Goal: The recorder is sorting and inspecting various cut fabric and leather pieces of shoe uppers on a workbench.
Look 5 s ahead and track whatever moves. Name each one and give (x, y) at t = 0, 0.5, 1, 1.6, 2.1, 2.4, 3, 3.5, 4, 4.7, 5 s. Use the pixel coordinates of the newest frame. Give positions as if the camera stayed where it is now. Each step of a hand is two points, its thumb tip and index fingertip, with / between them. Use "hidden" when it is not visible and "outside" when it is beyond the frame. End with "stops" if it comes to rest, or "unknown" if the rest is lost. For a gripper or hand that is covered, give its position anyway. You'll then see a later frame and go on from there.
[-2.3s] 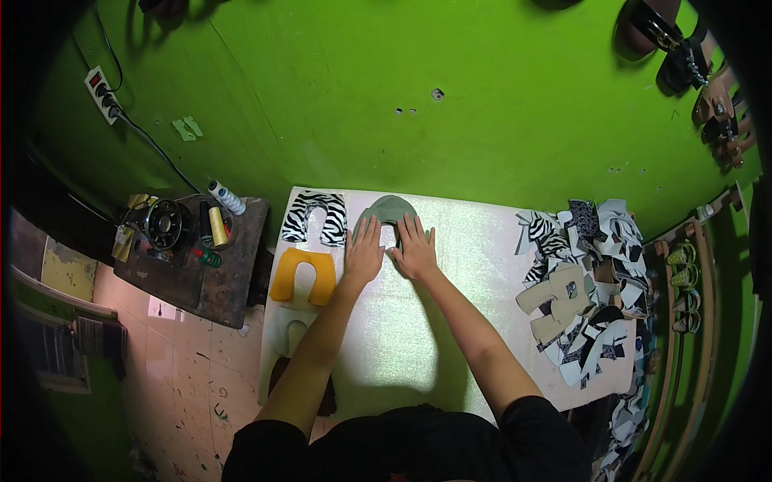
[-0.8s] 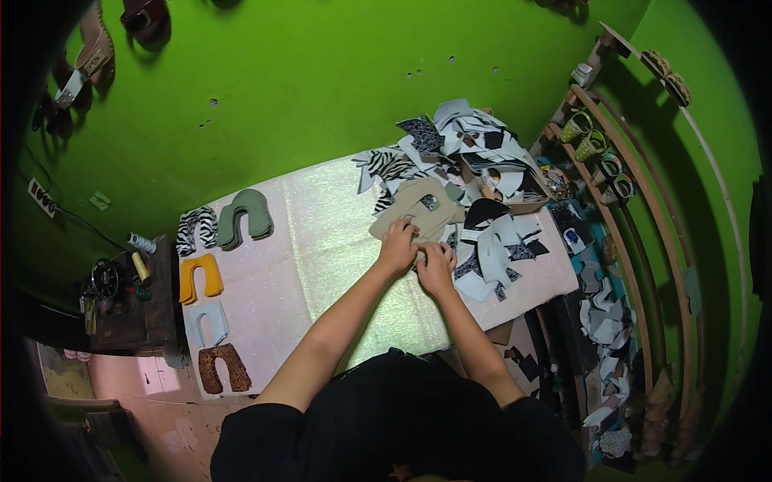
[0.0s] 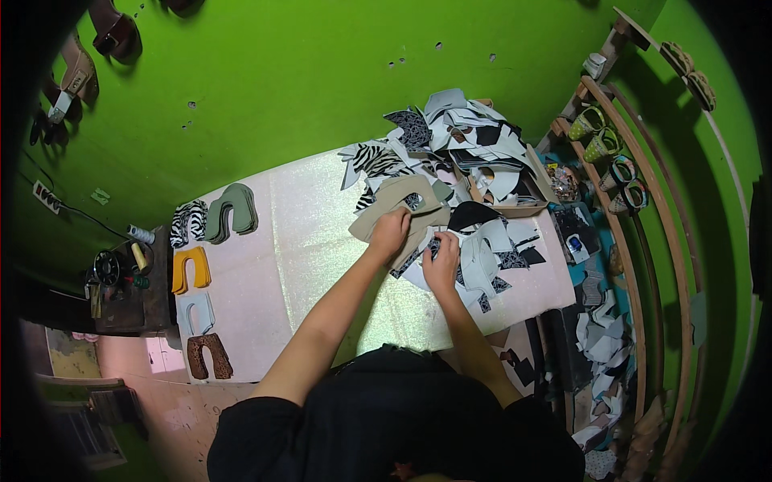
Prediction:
green U-shaped shoe upper with tan backing: (392, 200) (393, 200) (402, 208) (323, 264) (261, 290) (244, 277) (231, 258) (232, 198) stops
left hand: (411, 217)/(409, 216) (413, 220)/(412, 209) (393, 206)/(388, 206) (303, 285)/(331, 256) (246, 294)/(252, 294) (230, 284)/(236, 277) (224, 268)/(233, 259) (221, 221)/(224, 217) (223, 227)/(223, 216) (246, 237)/(233, 213) (249, 245)/(237, 224)
right hand: (430, 250)/(438, 234) (426, 250)/(434, 235) (419, 255)/(427, 240) (344, 264)/(341, 232) (284, 285)/(286, 282) (264, 282)/(260, 275) (246, 250)/(237, 250) (253, 202)/(259, 192) (254, 212)/(253, 201) (245, 233)/(242, 208) (271, 249)/(265, 227)

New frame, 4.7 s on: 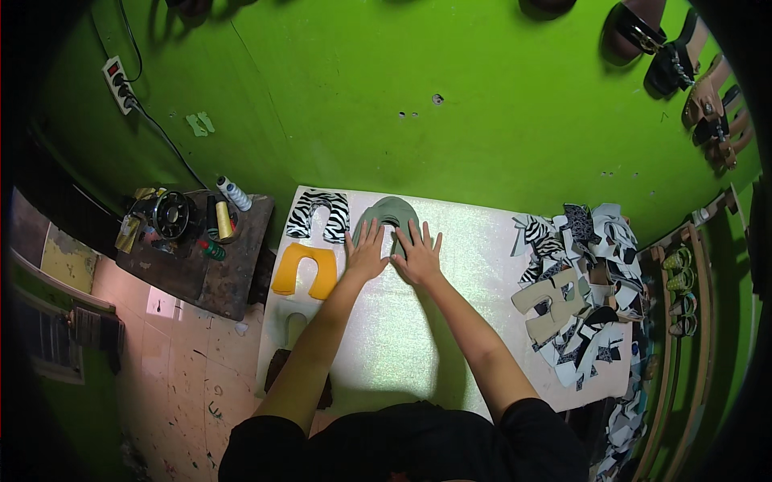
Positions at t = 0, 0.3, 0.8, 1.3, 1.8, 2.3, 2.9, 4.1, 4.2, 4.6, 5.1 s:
green U-shaped shoe upper with tan backing: (540, 293) (540, 293) (540, 293) (540, 293) (552, 280) (570, 280) (526, 297) (470, 339) (468, 337) (449, 339) (439, 336)
left hand: (388, 258)/(381, 226) (397, 272)/(392, 244) (476, 340)/(479, 322) (537, 330)/(542, 314) (557, 314)/(563, 297) (569, 282)/(559, 278) (530, 280)/(528, 273) (475, 332)/(481, 318) (469, 331)/(477, 318) (453, 340)/(476, 324) (448, 346)/(455, 333)
right hand: (395, 257)/(400, 228) (425, 287)/(427, 262) (503, 336)/(520, 321) (546, 337)/(561, 324) (557, 335)/(567, 322) (575, 315)/(576, 300) (594, 285)/(594, 286) (498, 315)/(501, 295) (494, 319)/(500, 296) (466, 330)/(466, 316) (468, 325)/(457, 318)

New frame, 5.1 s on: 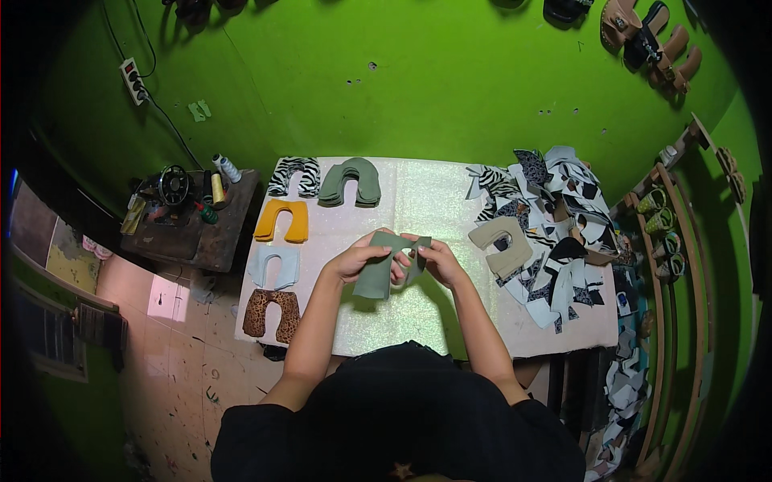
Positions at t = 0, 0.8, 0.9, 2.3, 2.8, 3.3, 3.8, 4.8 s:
green U-shaped shoe upper with tan backing: (386, 249) (369, 236) (369, 235) (353, 171) stops
left hand: (389, 249)/(399, 243) (349, 241)/(355, 239) (349, 240)/(356, 239) (331, 196)/(332, 186) (348, 195)/(343, 177) (355, 203)/(349, 181) (409, 241)/(410, 220) (500, 274)/(501, 255)
right hand: (417, 246)/(408, 242) (394, 238)/(383, 241) (393, 237)/(382, 239) (374, 187)/(376, 178) (359, 199)/(365, 182) (364, 219)/(361, 189) (430, 271)/(430, 253) (504, 280)/(514, 269)

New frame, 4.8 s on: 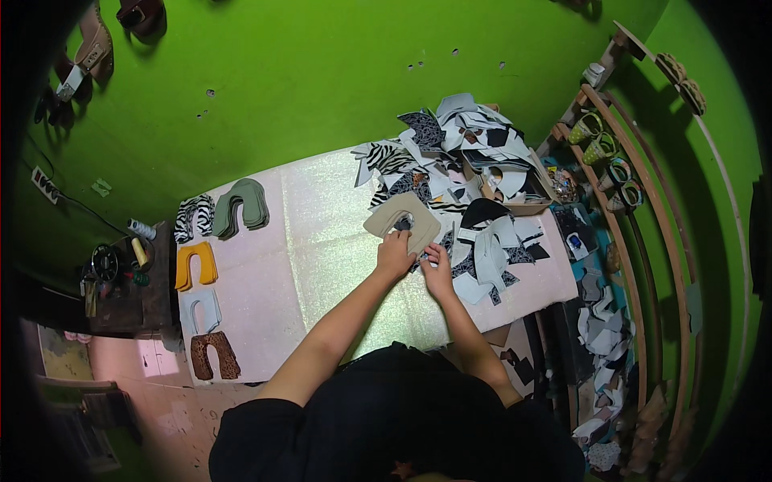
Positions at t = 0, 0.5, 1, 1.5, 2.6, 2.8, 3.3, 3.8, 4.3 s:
green U-shaped shoe upper with tan backing: (405, 207) (402, 209) (403, 208) (403, 208) (401, 222) (386, 235) (316, 285) (254, 297) (224, 266)
left hand: (413, 255)/(409, 234) (407, 243)/(404, 235) (416, 253)/(410, 243) (414, 247)/(408, 238) (394, 238)/(402, 224) (381, 257)/(395, 232) (301, 284)/(315, 287) (240, 305)/(248, 292) (204, 277)/(214, 264)
right hand: (420, 260)/(430, 245) (419, 254)/(427, 241) (421, 253)/(429, 241) (418, 249)/(425, 238) (416, 245)/(424, 230) (396, 248)/(408, 224) (337, 270)/(335, 271) (269, 281)/(260, 294) (245, 266)/(242, 263)

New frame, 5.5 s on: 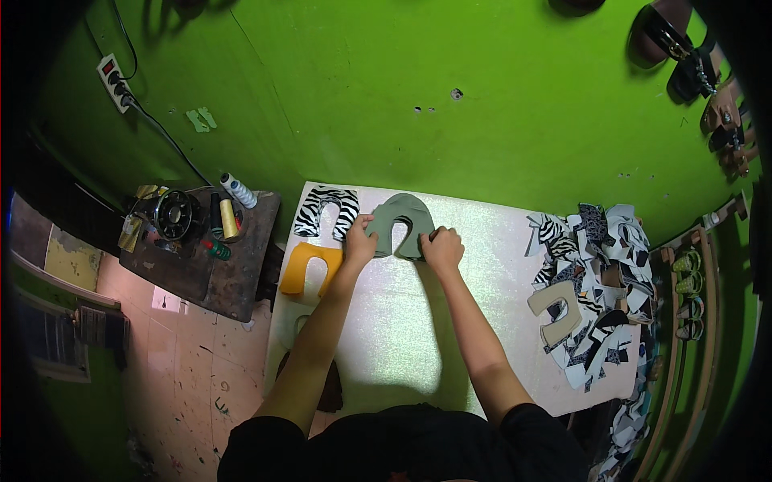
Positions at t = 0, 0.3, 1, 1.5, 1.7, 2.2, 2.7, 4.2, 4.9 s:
left hand: (375, 235)/(371, 219) (379, 236)/(376, 220) (376, 239)/(368, 226) (399, 248)/(392, 221) (402, 251)/(393, 221) (450, 321)/(448, 298) (528, 337)/(530, 324) (548, 334)/(553, 321) (551, 336)/(553, 323)
right hand: (423, 236)/(436, 238) (425, 237)/(436, 242) (431, 236)/(439, 231) (407, 249)/(423, 221) (411, 253)/(428, 223) (509, 323)/(525, 312) (522, 349)/(531, 336) (564, 345)/(565, 340) (563, 344)/(564, 340)

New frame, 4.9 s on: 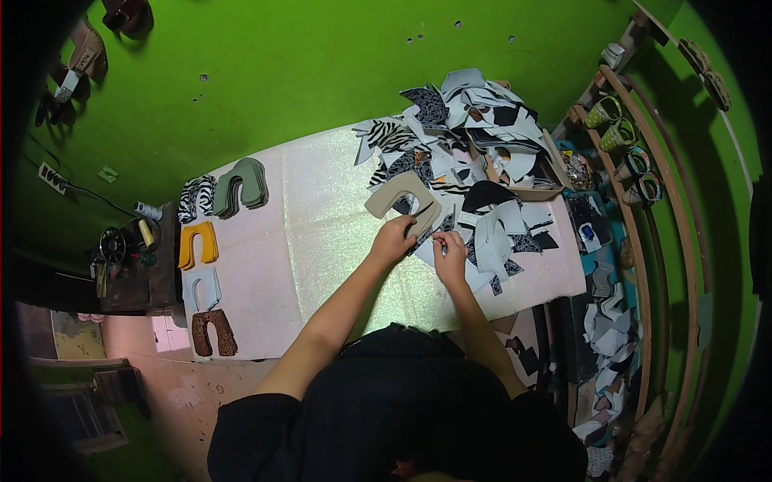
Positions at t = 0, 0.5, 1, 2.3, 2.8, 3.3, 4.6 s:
green U-shaped shoe upper with tan backing: (407, 189) (406, 190) (404, 195) (367, 206) (291, 242) (253, 258) (230, 257)
left hand: (415, 236)/(414, 221) (405, 223)/(410, 214) (409, 216)/(406, 215) (350, 214)/(357, 200) (270, 279)/(289, 252) (242, 264)/(259, 260) (207, 276)/(246, 270)
right hand: (438, 242)/(437, 236) (438, 242)/(436, 237) (437, 242)/(436, 237) (381, 215)/(374, 204) (320, 226)/(318, 220) (268, 240)/(263, 249) (242, 249)/(244, 251)

